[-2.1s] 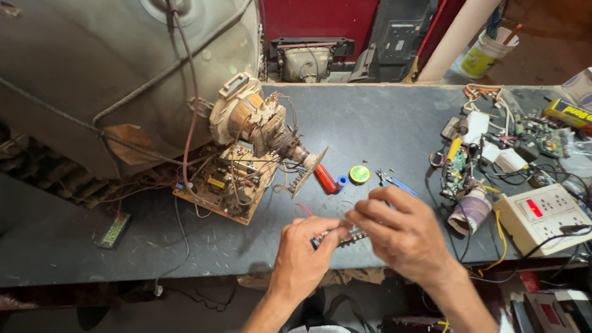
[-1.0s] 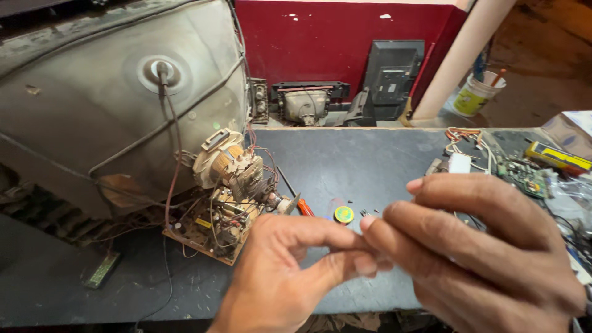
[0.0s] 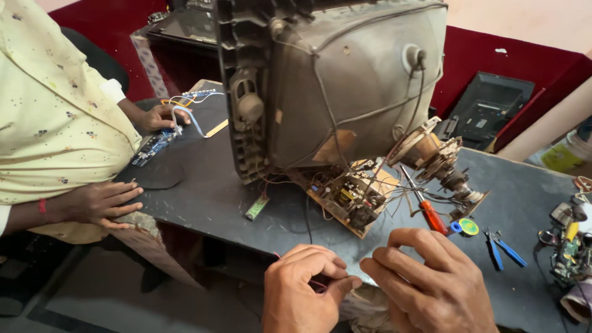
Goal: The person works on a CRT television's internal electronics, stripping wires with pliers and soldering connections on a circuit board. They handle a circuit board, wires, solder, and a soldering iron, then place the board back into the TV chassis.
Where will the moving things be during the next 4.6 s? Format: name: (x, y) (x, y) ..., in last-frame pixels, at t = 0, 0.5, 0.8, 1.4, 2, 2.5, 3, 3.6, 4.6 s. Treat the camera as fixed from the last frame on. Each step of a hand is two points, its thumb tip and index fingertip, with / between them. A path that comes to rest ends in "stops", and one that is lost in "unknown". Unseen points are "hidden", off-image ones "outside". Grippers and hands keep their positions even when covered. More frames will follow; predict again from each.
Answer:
short thin black wire: hidden hidden hidden hidden (339, 248) (336, 263) (327, 266) (320, 267) (317, 269)
left hand: (358, 281)/(338, 276) (315, 289)/(313, 280) (320, 285)/(309, 272) (342, 256)/(326, 253) (330, 251)/(331, 243) (327, 265)/(325, 258) (317, 271)/(317, 261) (309, 269)/(304, 260) (303, 269)/(302, 263)
right hand: (388, 303)/(366, 261) (346, 310)/(322, 272) (347, 304)/(323, 266) (377, 261)/(356, 236) (369, 249)/(370, 241) (351, 259)/(352, 252) (344, 265)/(343, 258) (334, 268)/(336, 260) (327, 269)/(330, 264)

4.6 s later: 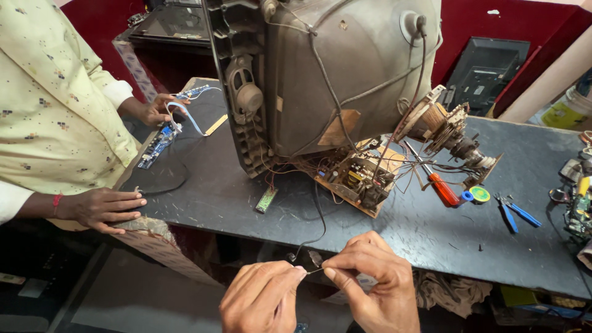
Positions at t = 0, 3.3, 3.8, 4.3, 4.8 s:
small blue circuit board with red wire: hidden (428, 169) (518, 150) stops
round flux tin: (478, 195) (478, 195) (459, 178) (427, 212) (423, 219)
green and yellow tin lid: (479, 193) (479, 193) (459, 178) (430, 214) (424, 222)
left hand: (300, 272)/(297, 266) (362, 288)/(360, 288) (399, 243)/(397, 235) (417, 249)/(415, 222) (414, 255)/(414, 227)
right hand: (326, 269)/(328, 264) (426, 171)/(424, 172) (454, 207)/(438, 193) (425, 239)/(425, 223) (416, 244)/(420, 225)

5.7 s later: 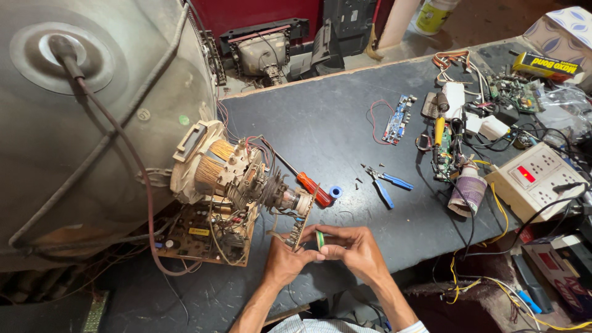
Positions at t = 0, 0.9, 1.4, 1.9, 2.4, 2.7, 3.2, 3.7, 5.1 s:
round flux tin: (318, 241) (324, 228) (320, 223) (318, 221) stops
green and yellow tin lid: (322, 241) (357, 211) stops
left hand: (322, 257)/(315, 227) (324, 237)/(322, 228) (304, 252)/(296, 239) (289, 255)/(287, 242) (289, 261)/(289, 255) (291, 272)/(293, 262) (292, 275)/(293, 264) (288, 276)/(288, 266) (207, 292)/(203, 284)
right hand: (323, 251)/(316, 228) (326, 242)/(330, 206) (319, 237)/(323, 212) (319, 233)/(322, 220) (325, 249)/(323, 235) (314, 276)/(311, 256) (309, 268)/(307, 263) (313, 269)/(311, 260) (285, 219)/(285, 213)

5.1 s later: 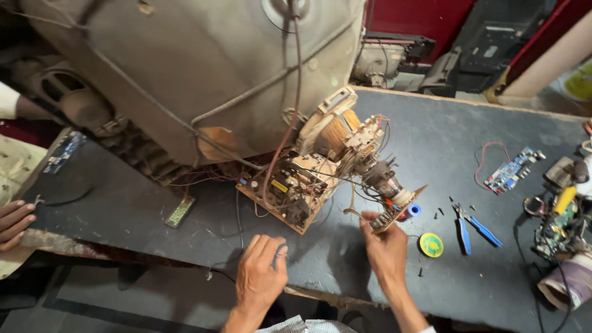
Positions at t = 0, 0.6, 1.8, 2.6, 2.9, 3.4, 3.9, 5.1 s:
large TV circuit board with green underside: (291, 188) (291, 196) (296, 198) (311, 219) (313, 218) (322, 221) (337, 204) (322, 220)
left hand: (283, 250)/(283, 242) (277, 243)/(283, 234) (254, 247)/(258, 243) (240, 220)/(245, 215) (243, 202)/(247, 199) (283, 179)/(294, 168) (264, 210)/(265, 196) (259, 219)/(263, 207)
right hand: (363, 223)/(365, 218) (367, 195)/(365, 190) (367, 206)/(363, 189) (381, 242)/(386, 232) (388, 252)/(386, 249) (388, 257)/(382, 274) (415, 223)/(401, 231) (394, 261)/(380, 270)

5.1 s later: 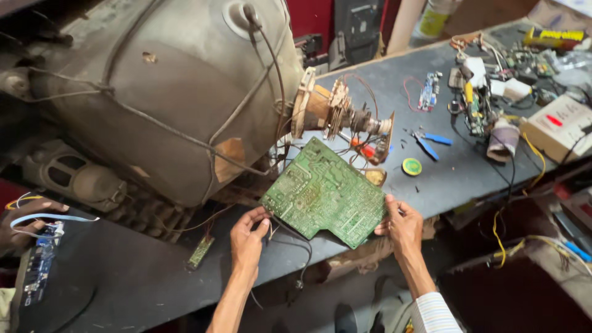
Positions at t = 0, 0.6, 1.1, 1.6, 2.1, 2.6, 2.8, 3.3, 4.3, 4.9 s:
round flux tin: (375, 177) (375, 177) (375, 177) (375, 177) (375, 177) (375, 177) (375, 177) (375, 177) (375, 177) (399, 177)
large TV circuit board with green underside: (323, 193) (325, 209) (328, 208) (332, 212) (334, 212) (334, 210) (333, 210) (323, 195) stops
left hand: (268, 223)/(266, 211) (264, 223)/(259, 209) (265, 228)/(263, 214) (267, 233)/(266, 218) (268, 233)/(266, 217) (268, 234)/(265, 216) (268, 235)/(264, 217) (269, 246)/(259, 223) (280, 274)/(287, 262) (305, 243)/(307, 235)
right hand: (390, 198)/(384, 212) (391, 224)/(379, 235) (383, 223)/(396, 222) (310, 207)/(327, 190) (307, 209)/(326, 190) (295, 204)/(319, 184) (296, 203)/(318, 183) (318, 227)/(328, 215) (307, 268)/(307, 269) (399, 191)/(402, 171)

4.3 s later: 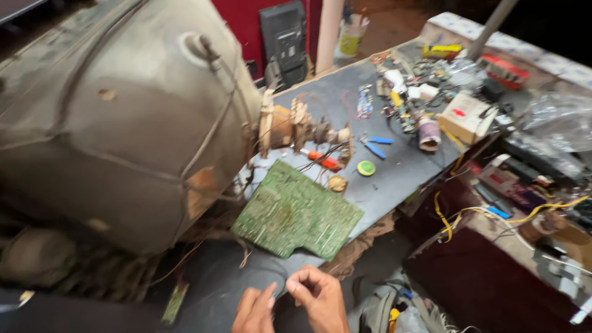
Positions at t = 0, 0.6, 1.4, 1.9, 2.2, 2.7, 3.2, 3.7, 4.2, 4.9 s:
round flux tin: (338, 184) (362, 166) (349, 118) stops
yellow-handled soldering iron: (396, 98) (396, 98) (396, 98) (402, 93) (414, 102) (370, 138) (365, 138) (366, 136) (369, 134) (377, 133)
left hand: (266, 299)/(270, 284) (283, 262)/(284, 253) unknown
right hand: (293, 283)/(292, 284) (359, 187)/(356, 167) (356, 118)/(356, 109) (402, 82)/(412, 83) (419, 87)/(422, 87) (377, 119)/(377, 119) (372, 122)/(372, 122) (373, 120)/(372, 121) (376, 117)/(376, 118) (386, 113)/(385, 116)

